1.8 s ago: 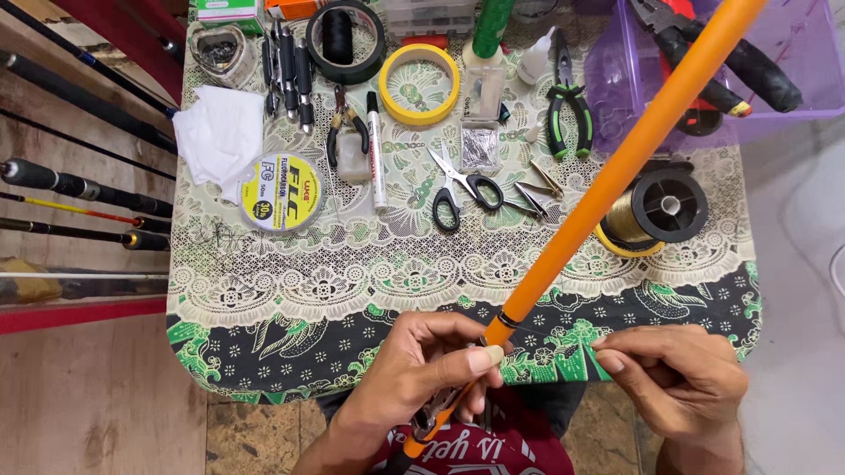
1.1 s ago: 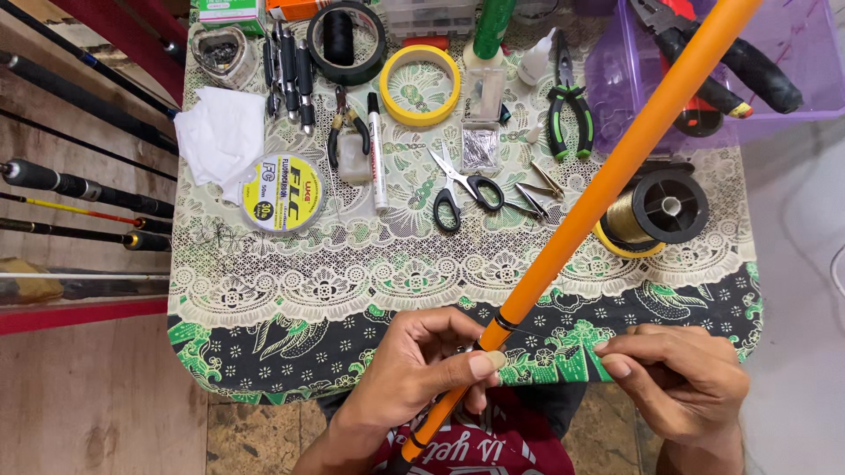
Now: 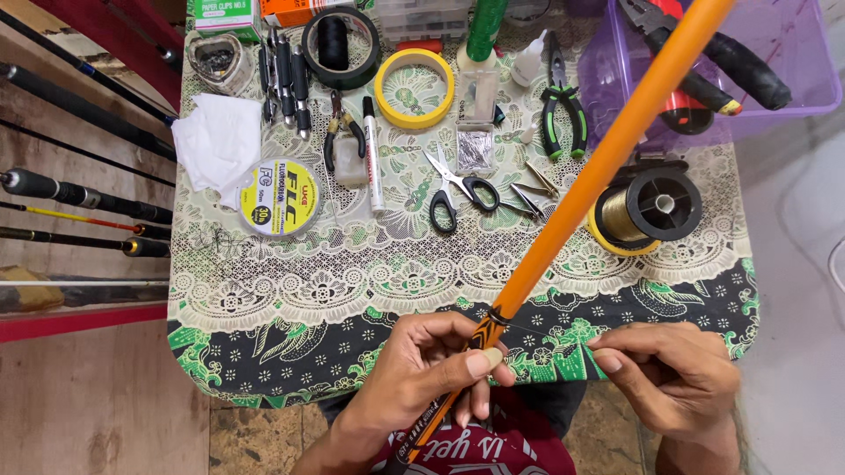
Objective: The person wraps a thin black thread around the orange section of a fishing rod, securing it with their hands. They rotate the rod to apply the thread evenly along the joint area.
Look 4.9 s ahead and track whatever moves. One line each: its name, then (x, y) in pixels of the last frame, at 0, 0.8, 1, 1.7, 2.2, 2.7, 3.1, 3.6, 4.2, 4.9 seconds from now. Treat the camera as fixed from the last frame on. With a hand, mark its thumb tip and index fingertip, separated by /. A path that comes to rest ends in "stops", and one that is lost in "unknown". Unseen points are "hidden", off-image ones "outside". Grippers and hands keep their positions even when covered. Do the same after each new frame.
orange fishing rod: (558, 230) (568, 233) (570, 234) (584, 236) (568, 235) (588, 238) (590, 238) (581, 231) (591, 234) (576, 228)
left hand: (491, 357)/(495, 361) (495, 368)/(476, 353) (492, 359)/(496, 367) (504, 383)/(499, 373) (509, 387)/(491, 356) (507, 388)/(487, 355) (492, 365)/(488, 361) (506, 392)/(481, 343) (497, 367)/(494, 352) (491, 358)/(494, 356)
right hand: (598, 350)/(599, 342) (597, 357)/(601, 344) (596, 357)/(599, 347) (590, 361)/(596, 348) (592, 367)/(597, 355) (592, 362)/(596, 346) (587, 356)/(589, 344) (586, 354)/(589, 342) (608, 357)/(590, 344) (602, 354)/(604, 343)

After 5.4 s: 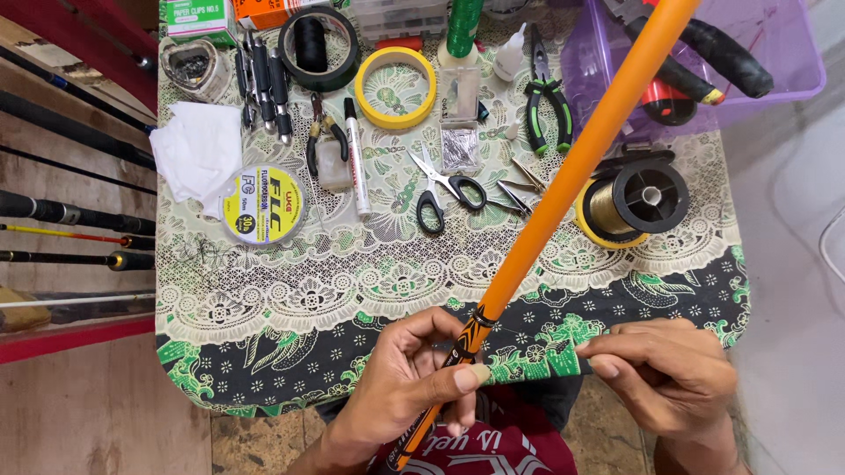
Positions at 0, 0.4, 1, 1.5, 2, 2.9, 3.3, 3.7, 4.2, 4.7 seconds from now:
orange fishing rod: (539, 228) (550, 231) (559, 233) (565, 235) (580, 236) (580, 241) (576, 239) (567, 239) (572, 235) (535, 238)
thin black thread: (533, 336) (537, 336) (536, 338) (537, 339) (539, 341) (538, 343) (538, 342) (534, 342) (533, 341) (507, 339)
left hand: (482, 375)/(467, 353) (478, 363)/(492, 370) (483, 385)/(491, 376) (497, 405)/(481, 375) (506, 412)/(484, 365) (510, 409)/(496, 336) (494, 380)/(484, 324) (487, 372)/(486, 323) (485, 364)/(492, 326) (465, 362)/(468, 325)
right hand: (595, 359)/(586, 348) (580, 356)/(585, 345) (576, 357)/(584, 342) (571, 357)/(580, 345) (567, 362)/(579, 348) (565, 360)/(574, 346) (564, 364)/(573, 350) (559, 361)/(564, 346) (559, 356)/(564, 342) (544, 366)/(531, 334)

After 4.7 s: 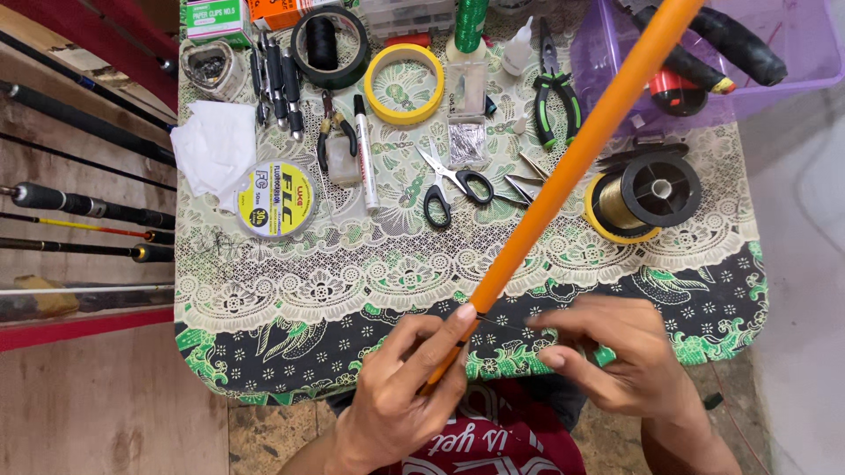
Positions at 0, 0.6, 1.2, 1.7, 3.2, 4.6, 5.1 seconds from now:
orange fishing rod: (532, 226) (437, 230) (458, 240) (385, 231) (154, 236) (162, 230) (189, 238)
thin black thread: (504, 326) (463, 306) (429, 332) (434, 315) hidden hidden hidden
left hand: (463, 348)/(464, 310) (402, 354)/(388, 317) (408, 362)/(401, 331) (369, 351)/(344, 317) (247, 355)/(174, 326) (232, 350)/(174, 319) (237, 343)/(182, 321)
right hand: (540, 352)/(530, 321) (524, 310)/(516, 289) (433, 343)/(418, 326) (509, 307)/(493, 320) (643, 241)/(638, 223) (743, 428)/(720, 429) (687, 418)/(686, 415)

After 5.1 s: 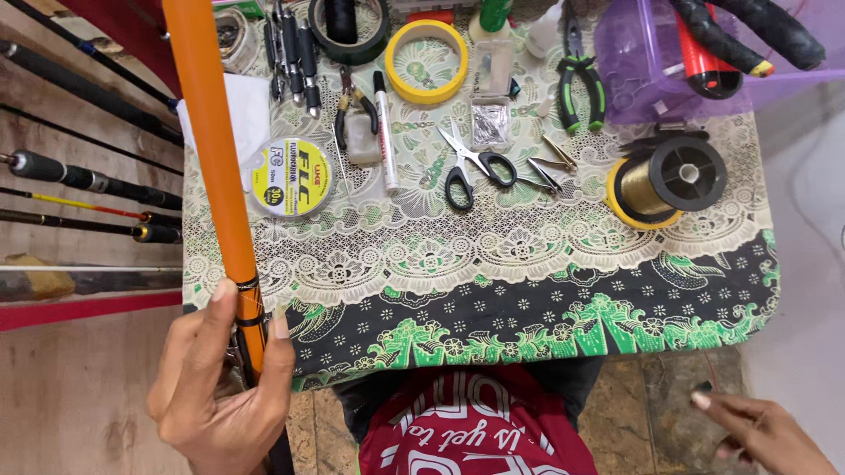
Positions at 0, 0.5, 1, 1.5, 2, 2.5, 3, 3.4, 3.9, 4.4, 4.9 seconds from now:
orange fishing rod: (227, 201) (265, 194) (409, 197) (477, 186) (499, 182) (514, 179) (516, 177) (515, 175) (517, 179) (517, 180) (525, 182)
thin black thread: hidden hidden hidden hidden (484, 260) (483, 259) (488, 254) (492, 247) (497, 245) (494, 253) (501, 262)
left hand: (275, 314)/(222, 288) (291, 302)/(242, 276) (382, 318)/(362, 285) (427, 300)/(429, 267) (442, 294)/(449, 259) (450, 285)/(467, 255) (452, 284)/(465, 252) (451, 281)/(465, 248) (452, 282)/(469, 249) (454, 284)/(470, 251) (464, 283)/(474, 250)
right hand: (699, 399)/(695, 397) (792, 280)/(788, 253) (456, 297)/(409, 237) (503, 274)/(485, 253) (510, 265)/(503, 272) (545, 244)/(472, 251) (510, 239)/(495, 236) (550, 236)/(493, 228) (522, 234)/(514, 239) (526, 259)/(529, 210) (533, 272)/(546, 197)

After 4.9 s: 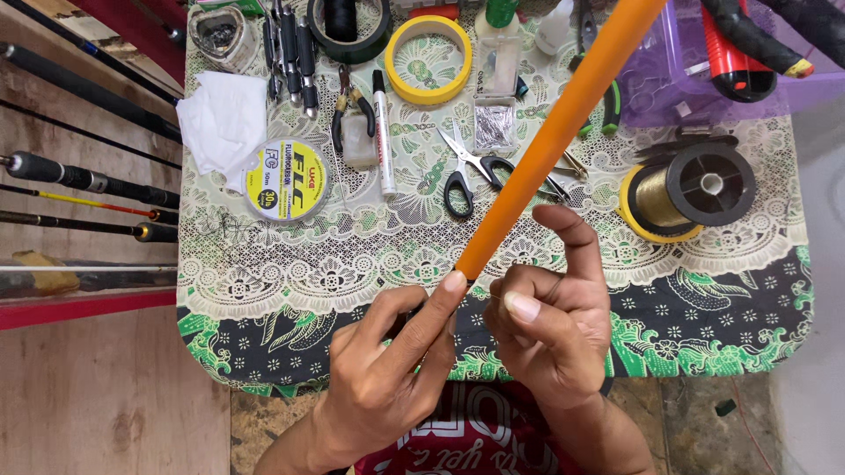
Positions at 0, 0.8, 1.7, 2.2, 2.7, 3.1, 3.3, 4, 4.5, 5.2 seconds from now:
orange fishing rod: (514, 201) (521, 207) (515, 191) (507, 197) (518, 203) (521, 203) (524, 204) (510, 202) (533, 204) (541, 204)
thin black thread: (487, 286) (494, 294) (496, 286) (501, 292) (505, 295) (504, 292) (505, 295) stops
left hand: (445, 309)/(453, 276) (461, 341)/(453, 285) (463, 334)/(452, 270) (460, 345)/(427, 255) (488, 357)/(450, 328) (475, 351)/(475, 335) (482, 356)/(473, 337) (483, 360)/(444, 326) (461, 345)/(487, 334) (459, 351)/(473, 326)
right hand: (520, 301)/(540, 216) (535, 295)/(551, 208) (543, 287)/(558, 196) (559, 294)/(568, 196) (556, 297)/(569, 196) (551, 295)/(563, 195) (550, 296)/(563, 197) (556, 306)/(577, 191) (552, 303)/(568, 192) (551, 304)/(564, 202)

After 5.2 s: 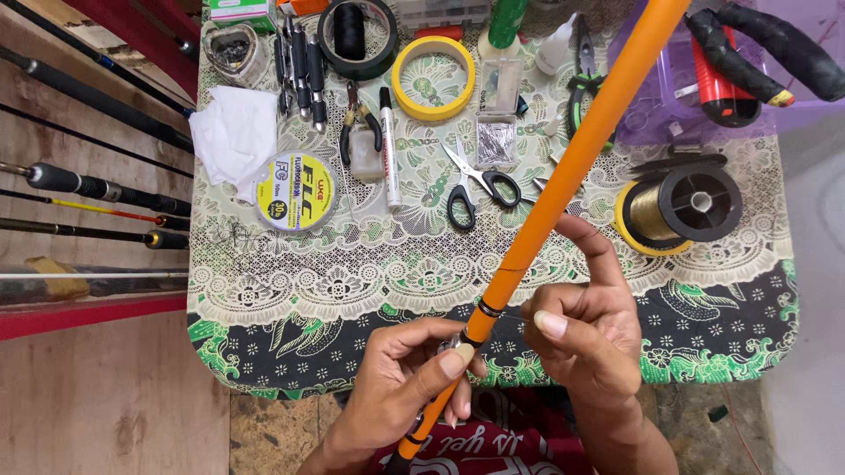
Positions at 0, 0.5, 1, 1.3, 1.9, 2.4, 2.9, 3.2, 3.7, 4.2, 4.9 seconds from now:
orange fishing rod: (539, 223) (538, 224) (521, 221) (518, 221) (529, 221) (538, 225) (545, 230) (545, 231) (547, 227) (542, 229) (536, 228)
left hand: (462, 360)/(475, 336) (460, 346)/(487, 339) (454, 343)/(488, 347) (471, 380)/(460, 344) (462, 360)/(476, 336) (464, 358)/(477, 347) (471, 365)/(478, 339) (470, 357)/(487, 333) (451, 305)/(502, 343) (467, 308)/(501, 352) (484, 309)/(501, 353)
right hand: (548, 317)/(560, 221) (555, 315)/(568, 216) (562, 315)/(578, 218) (560, 318)/(576, 221) (559, 316)/(581, 216) (556, 318)/(575, 217) (551, 316)/(573, 220) (549, 316)/(572, 221) (547, 319)/(567, 224) stops

